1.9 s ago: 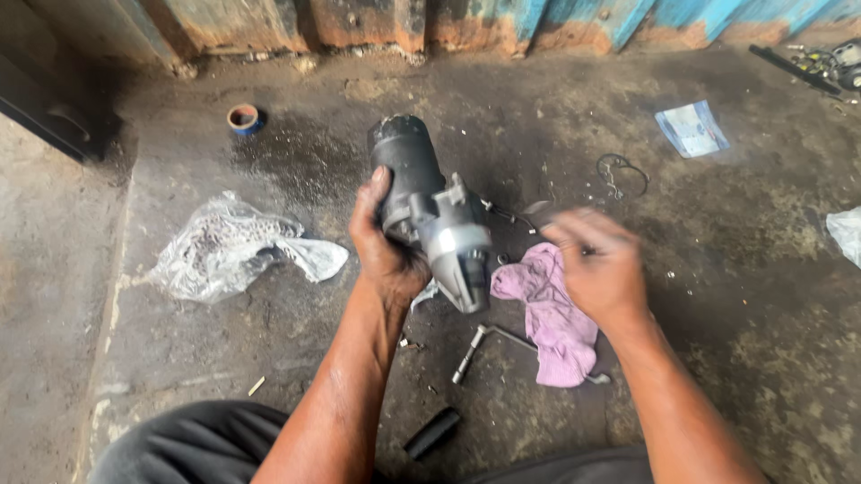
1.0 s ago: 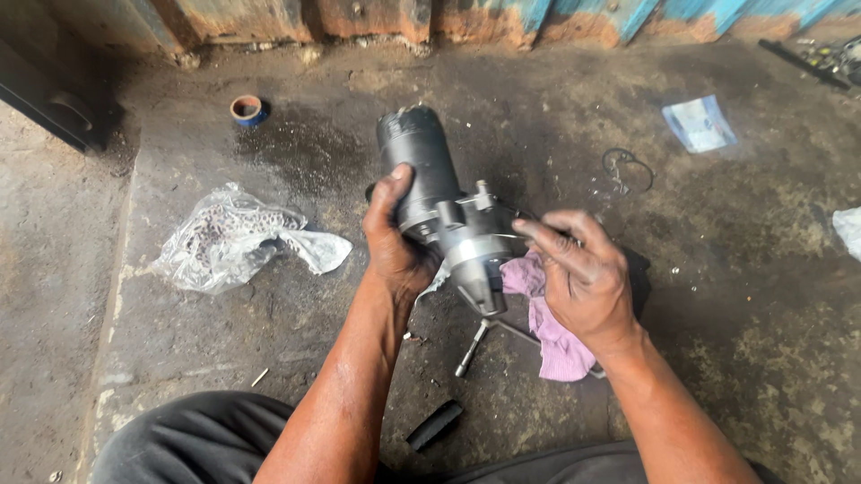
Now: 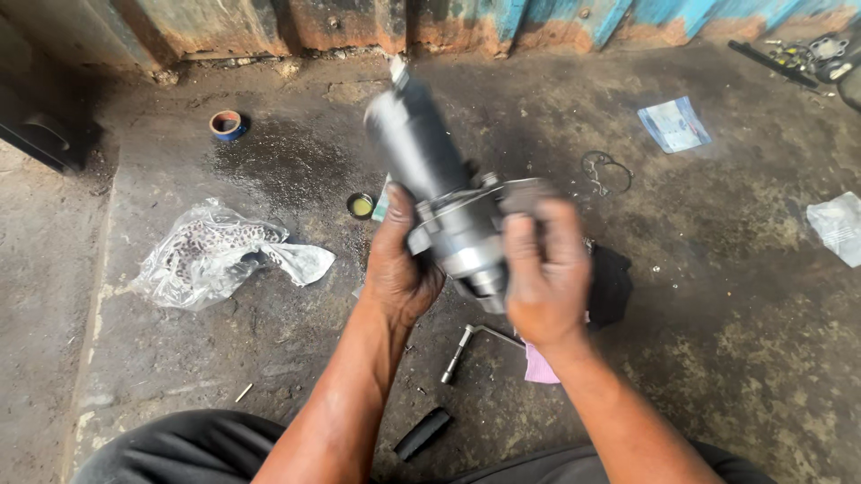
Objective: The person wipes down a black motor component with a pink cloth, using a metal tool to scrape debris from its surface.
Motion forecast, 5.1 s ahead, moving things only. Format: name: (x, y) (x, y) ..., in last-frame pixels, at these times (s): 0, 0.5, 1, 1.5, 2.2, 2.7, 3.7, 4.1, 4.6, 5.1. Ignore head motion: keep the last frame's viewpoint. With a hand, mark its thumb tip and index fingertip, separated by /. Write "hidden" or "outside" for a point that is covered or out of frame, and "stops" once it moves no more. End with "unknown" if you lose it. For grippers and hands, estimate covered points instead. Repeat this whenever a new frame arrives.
black starter motor: (439, 192) (425, 204) (409, 197) (397, 190) (427, 203) (444, 201) (438, 199) (453, 263) (409, 189) (412, 194)
pink cloth: (541, 366) (541, 366) (541, 366) (536, 304) (447, 302) (437, 348) (495, 253) (511, 419) (442, 284) (446, 309)
flat serrated metal blade: (522, 195) (476, 228) (496, 257) hidden hidden hidden hidden hidden hidden hidden
left hand: (390, 196)/(437, 169) (402, 191)/(415, 180) (381, 188)/(406, 175) (379, 186)/(401, 162) (449, 229)/(455, 186) (476, 228)/(468, 195) (466, 200)/(438, 187) (432, 271)/(503, 219) (428, 192)/(420, 167) (429, 200)/(429, 168)
right hand: (516, 221)/(510, 206) (498, 236)/(479, 221) (518, 263)/(502, 239) (577, 279)/(574, 267) (456, 307)/(495, 233) (457, 331)/(449, 264) (473, 265)/(500, 211) (498, 377)/(435, 341) (448, 279)/(485, 225) (468, 291)/(484, 235)

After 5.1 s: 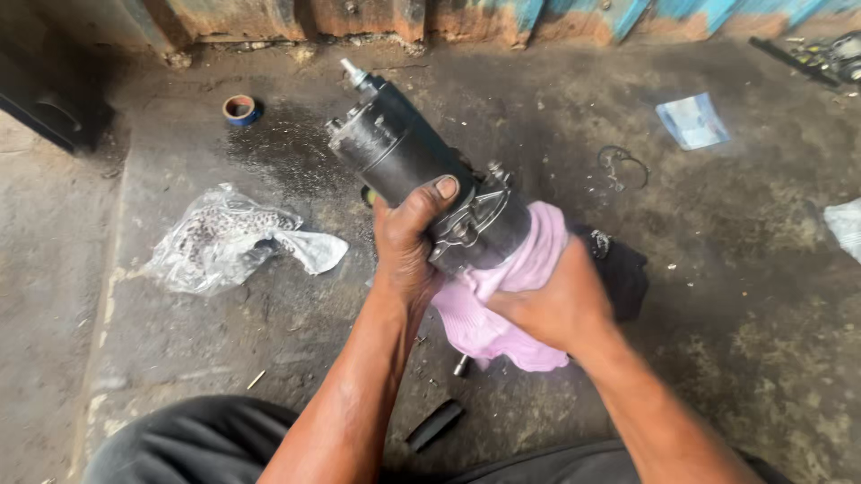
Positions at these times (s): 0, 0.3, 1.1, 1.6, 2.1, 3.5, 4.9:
black starter motor: (428, 181) (436, 199) (510, 276) (448, 195) (468, 198) (466, 210) (413, 200)
pink cloth: (504, 298) (542, 390) (576, 427) (495, 292) (551, 345) (483, 341) (471, 409)
left hand: (446, 188)/(445, 156) (416, 198)/(452, 144) (481, 292)/(555, 231) (481, 226)/(478, 183) (502, 237)/(504, 180) (478, 229)/(502, 190) (405, 182)/(427, 167)
right hand: (482, 282)/(499, 226) (492, 337)/(469, 280) (497, 363)/(441, 312) (453, 300)/(496, 230) (495, 337)/(478, 265) (468, 321)/(480, 251) (559, 171)/(556, 187)

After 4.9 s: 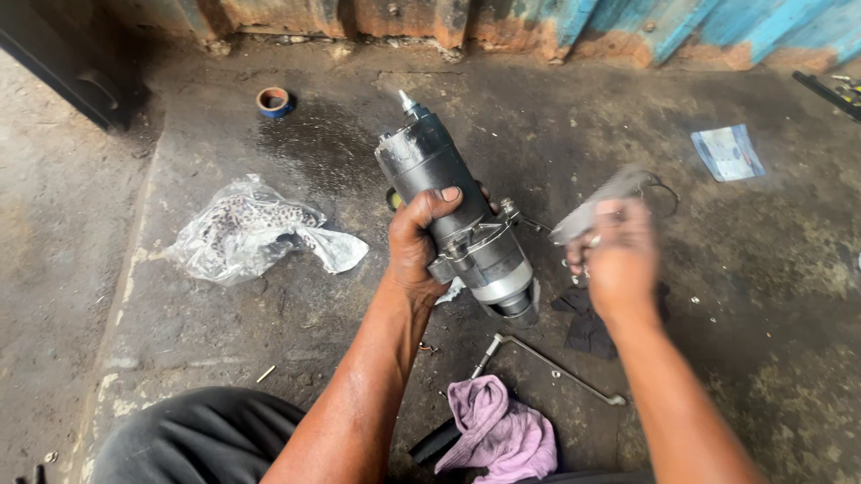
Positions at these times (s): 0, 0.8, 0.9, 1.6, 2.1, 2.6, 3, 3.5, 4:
flat serrated metal blade: (597, 204) (587, 204) (573, 214) (594, 208) (597, 211) (634, 206) (575, 247) (591, 222) (599, 195)
left hand: (453, 197)/(473, 183) (453, 198)/(465, 179) (450, 196)/(462, 178) (447, 197)/(460, 176) (460, 202)/(459, 181) (461, 207)/(466, 186) (452, 200)/(447, 177) (451, 199)/(450, 182) (453, 199)/(454, 183)
right hand: (603, 199)/(598, 214) (545, 236)/(559, 226) (534, 244)/(548, 234) (545, 242)/(555, 230) (539, 240)/(551, 232) (562, 223)/(582, 224) (538, 250)/(555, 247) (541, 252)/(552, 245) (550, 245)/(568, 248)

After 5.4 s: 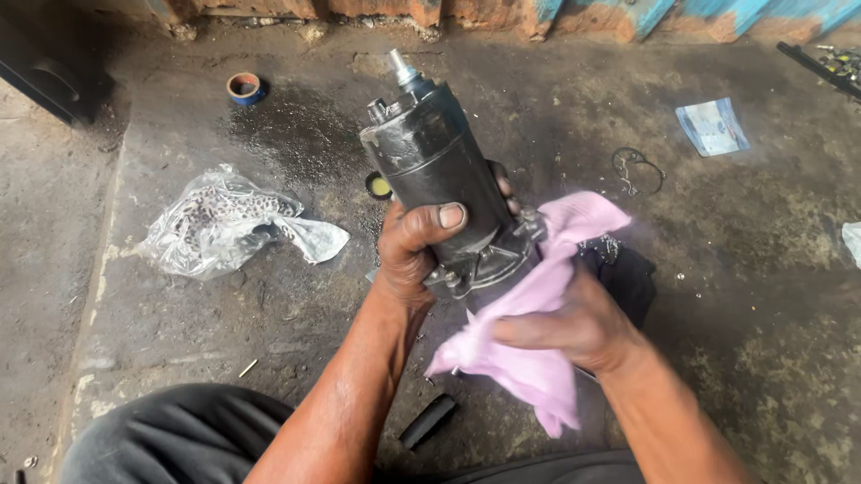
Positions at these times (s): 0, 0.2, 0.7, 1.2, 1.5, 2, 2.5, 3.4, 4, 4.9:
black starter motor: (451, 195) (463, 221) (431, 187) (440, 189) (418, 181) (412, 198) (389, 176) (381, 194) (429, 197) (428, 192)
pink cloth: (527, 312) (571, 389) (544, 297) (547, 273) (633, 255) (559, 318) (646, 377) stops
curled black sandpaper piece: (428, 421) (428, 421) (428, 421) (428, 421) (428, 421) (428, 421) (420, 427) (528, 290) hidden hidden
left hand: (450, 216)/(483, 159) (430, 204)/(488, 163) (418, 189)/(458, 137) (469, 212)/(477, 192) (424, 194)/(455, 172) (410, 209)/(454, 168) (350, 201)/(435, 155) (337, 204)/(436, 168) (425, 197)/(485, 177) (421, 186)/(463, 172)
right hand: (502, 327)/(474, 254) (524, 373)/(467, 329) (540, 250)/(451, 245) (519, 221)/(510, 221) (593, 197)/(644, 174) (543, 275)/(543, 244) (444, 426)/(408, 397) (532, 302)/(523, 277) (537, 257)/(507, 258) (523, 247)/(503, 247)

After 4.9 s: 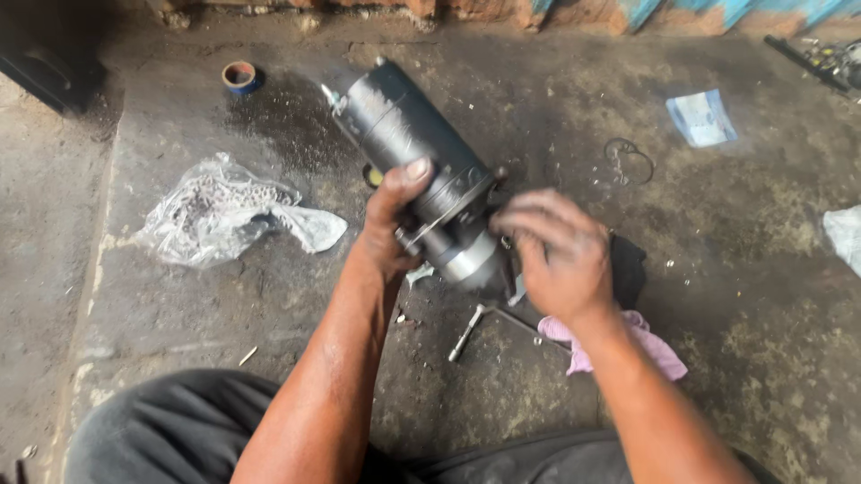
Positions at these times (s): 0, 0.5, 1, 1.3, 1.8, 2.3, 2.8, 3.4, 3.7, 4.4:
left hand: (417, 173)/(458, 160) (405, 172)/(472, 156) (389, 175)/(465, 153) (399, 179)/(468, 154) (410, 177)/(465, 157) (420, 178)/(447, 165) (432, 158)/(451, 154) (437, 158)/(449, 154) (441, 158)/(448, 152) (426, 150)/(441, 154)
right hand: (518, 231)/(499, 231) (495, 234)/(491, 230) (490, 238)/(487, 233) (502, 249)/(488, 249) (505, 251)/(492, 247) (508, 242)/(488, 240) (513, 230)/(492, 233) (521, 240)/(491, 244) (520, 237)/(493, 238) (501, 236)/(487, 235)

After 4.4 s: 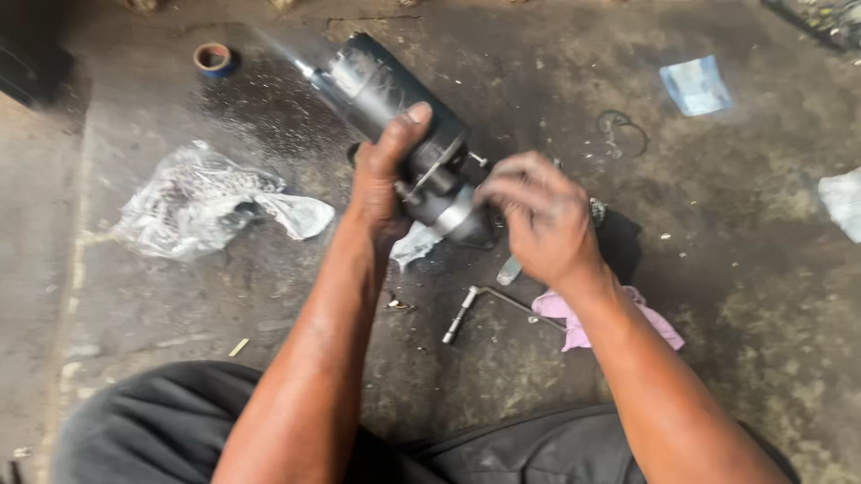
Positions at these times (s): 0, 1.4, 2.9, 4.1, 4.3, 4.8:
black starter motor: (404, 137) (425, 150) (415, 158) (414, 133) (419, 129) (409, 141)
left hand: (416, 117)/(432, 123) (430, 125)/(438, 127) (416, 148)/(438, 136) (393, 146)/(438, 125) (399, 146)/(438, 127) (404, 146)/(436, 125)

